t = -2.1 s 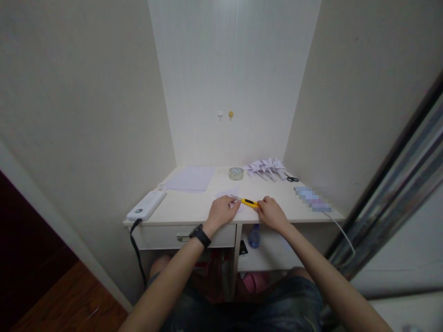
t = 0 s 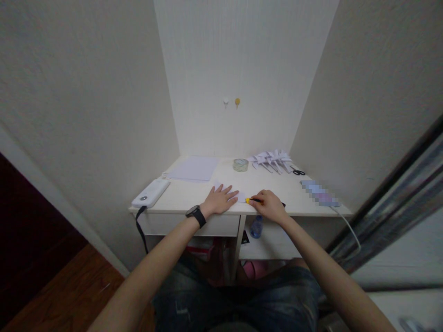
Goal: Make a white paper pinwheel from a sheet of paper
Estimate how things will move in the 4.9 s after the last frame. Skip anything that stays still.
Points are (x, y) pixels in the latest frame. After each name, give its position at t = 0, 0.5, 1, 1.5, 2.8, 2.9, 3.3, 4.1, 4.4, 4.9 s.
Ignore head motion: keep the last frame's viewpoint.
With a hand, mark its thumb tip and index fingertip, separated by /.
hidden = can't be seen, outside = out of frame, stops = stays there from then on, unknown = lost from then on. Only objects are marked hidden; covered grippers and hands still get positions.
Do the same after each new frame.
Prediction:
yellow utility knife: (258, 201) (256, 201) (257, 202) (256, 201) (256, 199) (256, 199) (256, 199) (260, 193) stops
white paper with triangular fold: (233, 196) (233, 196) (234, 196) hidden (232, 195) (231, 195) (231, 196) (217, 172) (225, 186) (237, 192)
right hand: (250, 201)/(250, 200) (249, 203)/(249, 201) (250, 203)/(249, 201) (250, 203)/(247, 201) (253, 202)/(248, 199) (253, 202)/(248, 200) (254, 201)/(249, 199) (257, 194)/(254, 191) (254, 191)/(253, 189) (253, 194)/(252, 193)

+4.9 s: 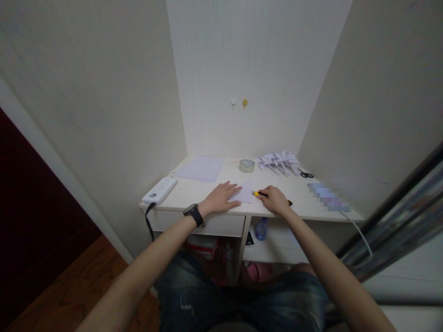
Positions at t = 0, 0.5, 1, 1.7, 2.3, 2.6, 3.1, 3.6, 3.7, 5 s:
yellow utility knife: (264, 195) (262, 200) (261, 201) (261, 201) (259, 201) (259, 199) (262, 199) (284, 195) (285, 195) (294, 200)
white paper with triangular fold: (242, 193) (242, 193) (241, 193) (240, 193) (241, 195) (242, 194) (237, 192) (235, 192) (235, 191) (220, 183)
left hand: (240, 204)/(241, 189) (239, 199)/(238, 191) (238, 199)/(238, 191) (236, 194)/(237, 187) (234, 196)/(236, 189) (234, 196)/(236, 189) (230, 193)/(230, 186) (235, 198)/(231, 194) (233, 197)/(231, 196) (219, 185)/(218, 177)
right hand: (258, 195)/(257, 194) (256, 201)/(254, 198) (256, 202)/(253, 200) (255, 201)/(254, 200) (255, 202)/(251, 201) (256, 201)/(251, 200) (261, 200)/(256, 198) (280, 193)/(283, 196) (280, 194)/(284, 196) (243, 203)/(244, 194)

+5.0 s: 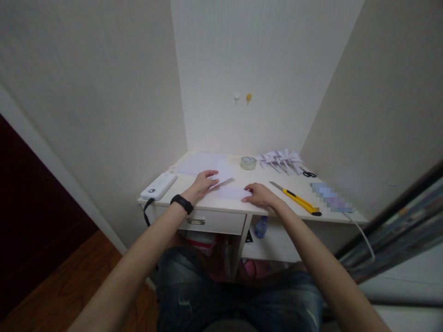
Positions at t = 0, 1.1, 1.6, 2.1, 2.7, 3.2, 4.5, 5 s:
white paper with triangular fold: (221, 179) (241, 178) stops
rectangular white paper strip: (230, 194) (257, 187) (245, 187) (245, 189) (247, 193) (246, 187) stops
left hand: (219, 182)/(219, 173) (234, 182)/(238, 178) (237, 197)/(237, 192) (236, 190)/(236, 190) (236, 187)/(234, 186) (237, 191)/(233, 180) (236, 192)/(235, 195) (236, 188)/(237, 184)
right hand: (244, 200)/(244, 191) (268, 190)/(266, 184) (254, 200)/(252, 190) (257, 191)/(256, 191) (259, 188)/(258, 187) (259, 189)/(259, 179) (258, 192)/(258, 190) (261, 192)/(261, 190)

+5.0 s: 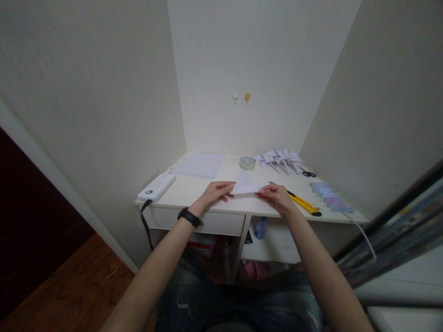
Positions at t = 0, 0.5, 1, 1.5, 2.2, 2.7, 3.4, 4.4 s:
rectangular white paper strip: (247, 188) (240, 190) (236, 179) (238, 192) (239, 197) stops
right hand: (260, 193)/(261, 191) (254, 187)/(255, 181) (238, 186)/(241, 185) (244, 189)/(245, 188) (249, 192)/(249, 190) (249, 192)/(246, 185) (249, 194)/(245, 188) (250, 194)/(247, 188)

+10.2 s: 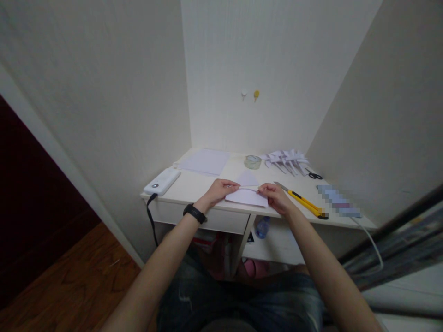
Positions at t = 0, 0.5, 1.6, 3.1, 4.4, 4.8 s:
right hand: (259, 191)/(260, 192) (259, 184)/(253, 186) stops

